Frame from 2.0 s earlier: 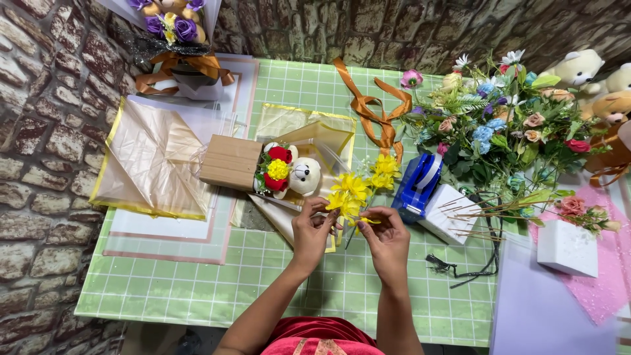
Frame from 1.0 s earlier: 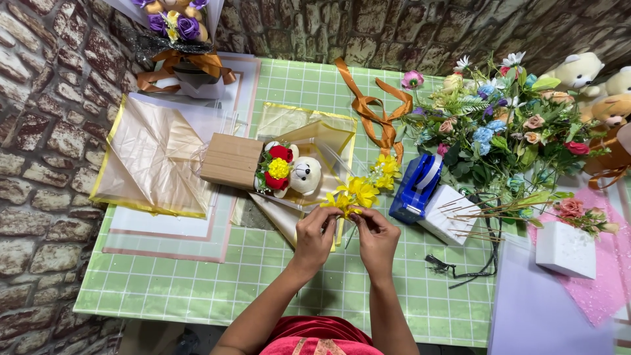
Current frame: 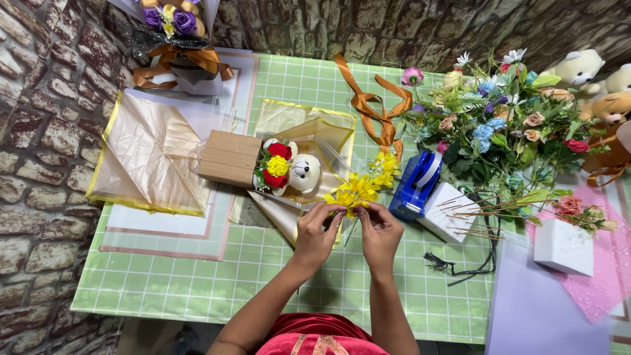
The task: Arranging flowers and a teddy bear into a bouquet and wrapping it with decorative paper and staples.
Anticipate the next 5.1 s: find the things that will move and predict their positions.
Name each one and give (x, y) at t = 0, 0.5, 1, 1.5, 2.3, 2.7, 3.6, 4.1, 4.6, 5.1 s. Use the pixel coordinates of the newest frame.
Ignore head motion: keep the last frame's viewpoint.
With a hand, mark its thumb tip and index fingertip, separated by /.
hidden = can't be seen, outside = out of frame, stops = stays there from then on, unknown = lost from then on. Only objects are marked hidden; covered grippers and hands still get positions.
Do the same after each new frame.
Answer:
yellow artificial flower stem: (355, 192) (356, 192) (356, 192) (352, 196) (353, 197) (350, 200) (342, 188) (329, 185) (333, 173) (329, 168)
left hand: (341, 213)/(344, 208) (340, 212)/(344, 208) (343, 212)/(347, 206) (336, 213)/(326, 191) (333, 213)/(329, 197) (332, 214)/(333, 205) (323, 206)/(323, 193) (327, 201)/(325, 188) (337, 206)/(334, 198) (331, 203)/(329, 192)
right hand: (360, 206)/(359, 202) (356, 208)/(358, 203) (358, 209)/(356, 203) (356, 209)/(356, 204) (355, 210)/(356, 204) (353, 211)/(353, 206) (366, 204)/(366, 193) (342, 210)/(342, 207) (334, 218)/(333, 217) (333, 229)/(330, 226)

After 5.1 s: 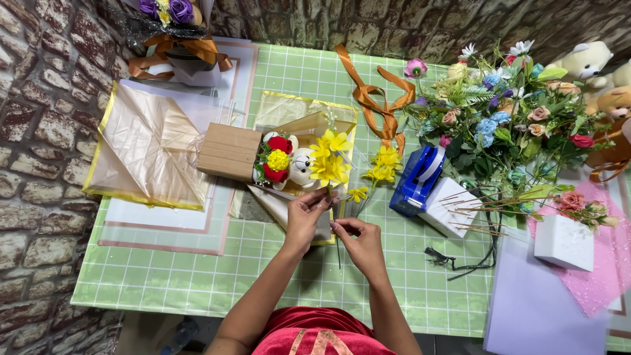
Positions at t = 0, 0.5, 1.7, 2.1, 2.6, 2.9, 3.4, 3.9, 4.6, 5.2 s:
yellow artificial flower stem: (329, 163) (325, 164) (354, 186) (344, 190) (343, 196) (346, 197) (350, 201) (353, 205) (341, 202) (339, 203)
left hand: (332, 198)/(330, 186) (337, 202)/(327, 190) (345, 217)/(339, 212) (334, 207)/(330, 191) (345, 213)/(337, 196) (343, 208)/(335, 198) (348, 210)/(341, 193) (350, 218)/(350, 206) (334, 207)/(337, 190) (329, 204)/(340, 195)
right hand: (334, 224)/(331, 221) (329, 224)/(327, 223) (351, 204)/(359, 195) (349, 206)/(349, 199) (349, 207)/(347, 197) (357, 207)/(357, 190) (354, 208)/(354, 197) (353, 210)/(366, 200) (350, 214)/(351, 212) (350, 211)/(354, 210)

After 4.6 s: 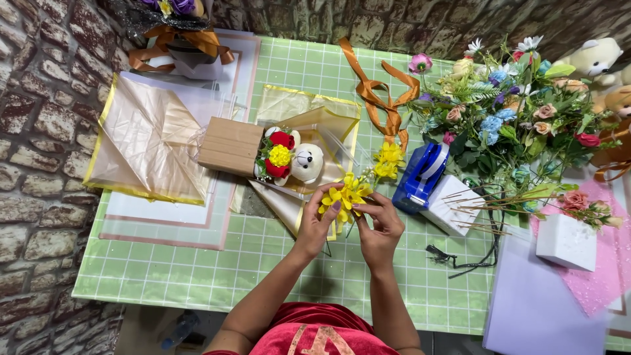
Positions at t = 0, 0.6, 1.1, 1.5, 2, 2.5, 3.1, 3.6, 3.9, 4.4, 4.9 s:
yellow artificial flower stem: (346, 196) (344, 197) (344, 196) (345, 196) (351, 195) (354, 198) (353, 191) (357, 184) (363, 185) (365, 196) (354, 182)
left hand: (339, 201)/(342, 184) (333, 197)/(344, 189) (334, 192)/(348, 190) (322, 193)/(338, 198) (348, 201)/(350, 182) (338, 193)/(345, 180) (346, 205)/(344, 179) (343, 193)/(340, 181) (343, 197)/(341, 186) (355, 208)/(352, 193) (343, 199)/(339, 192)
right hand: (354, 208)/(355, 206) (355, 205)/(359, 204) (356, 203)/(358, 202) (364, 200)/(362, 197) (372, 198)/(370, 188) (363, 199)/(369, 187) (358, 205)/(369, 194) (360, 194)/(376, 183) (365, 195)/(379, 184) (364, 200)/(382, 181) (354, 199)/(358, 196)

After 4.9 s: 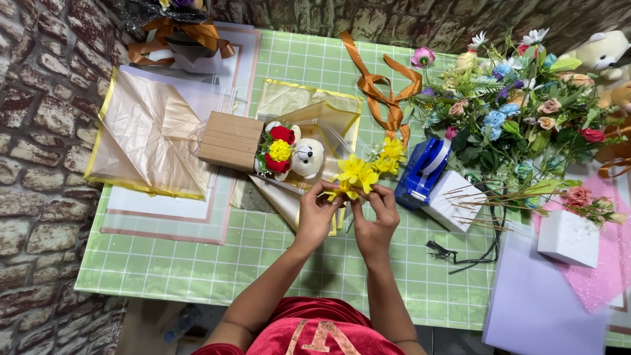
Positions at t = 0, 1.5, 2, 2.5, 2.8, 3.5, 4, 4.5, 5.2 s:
yellow artificial flower stem: (355, 177) (337, 173) (340, 173) (323, 166) (324, 166) (331, 169) (339, 175) stops
small yellow flower head: hidden (362, 185) (362, 185) (362, 185) (362, 185) (368, 198) (340, 200) stops
left hand: (344, 195)/(340, 188) (327, 188)/(320, 185) (340, 190)/(336, 182) (325, 183)/(325, 175) (323, 183)/(325, 176) (322, 192)/(329, 185) (327, 200)/(334, 194) stops
right hand: (355, 195)/(359, 192) (351, 195)/(350, 192) (352, 192)/(351, 190) (391, 187)/(390, 181) (371, 194)/(370, 186) (373, 195)/(372, 192) (348, 201)/(346, 194) (348, 198)/(356, 192) (349, 198)/(356, 193)

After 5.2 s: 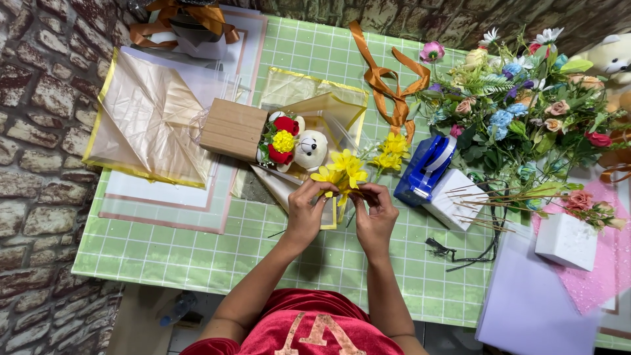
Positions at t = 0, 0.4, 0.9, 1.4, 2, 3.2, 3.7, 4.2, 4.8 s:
yellow artificial flower stem: (343, 171) (342, 171) (345, 170) (343, 171) (344, 172) (318, 167) (336, 173) (336, 172) (357, 170)
left hand: (327, 194)/(336, 191) (326, 193)/(335, 191) (329, 193)/(337, 190) (330, 193)/(337, 191) (331, 194)/(338, 191) (317, 186)/(316, 167) (330, 184)/(335, 168) (325, 187)/(319, 164) (314, 174)/(318, 162)

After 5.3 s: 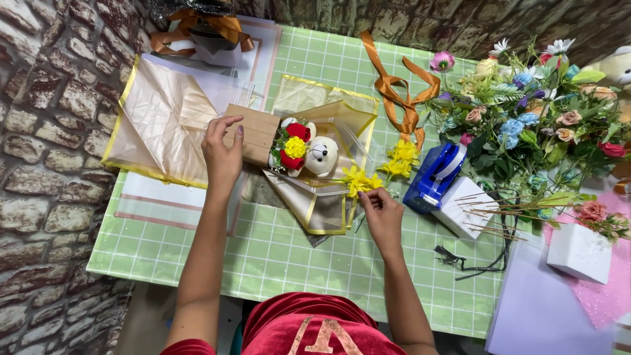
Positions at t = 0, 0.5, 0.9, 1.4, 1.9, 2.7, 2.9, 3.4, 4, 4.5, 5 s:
yellow artificial flower stem: (359, 181) (366, 177) (387, 186) (395, 183) (378, 181) (373, 190) (367, 203) (362, 206) (363, 203) (361, 205) hidden
left hand: (239, 128)/(242, 118) (272, 118)/(267, 109) (273, 122)/(269, 119) stops
right hand: (359, 191)/(362, 196) (338, 184)/(338, 175) (348, 187)/(347, 186) (357, 188)/(353, 187) (338, 180)/(333, 181) (326, 186)/(331, 182) (320, 189)/(321, 188) (320, 187)/(319, 187) (317, 186)/(314, 186) (311, 187)/(312, 186) (326, 194)/(324, 190)

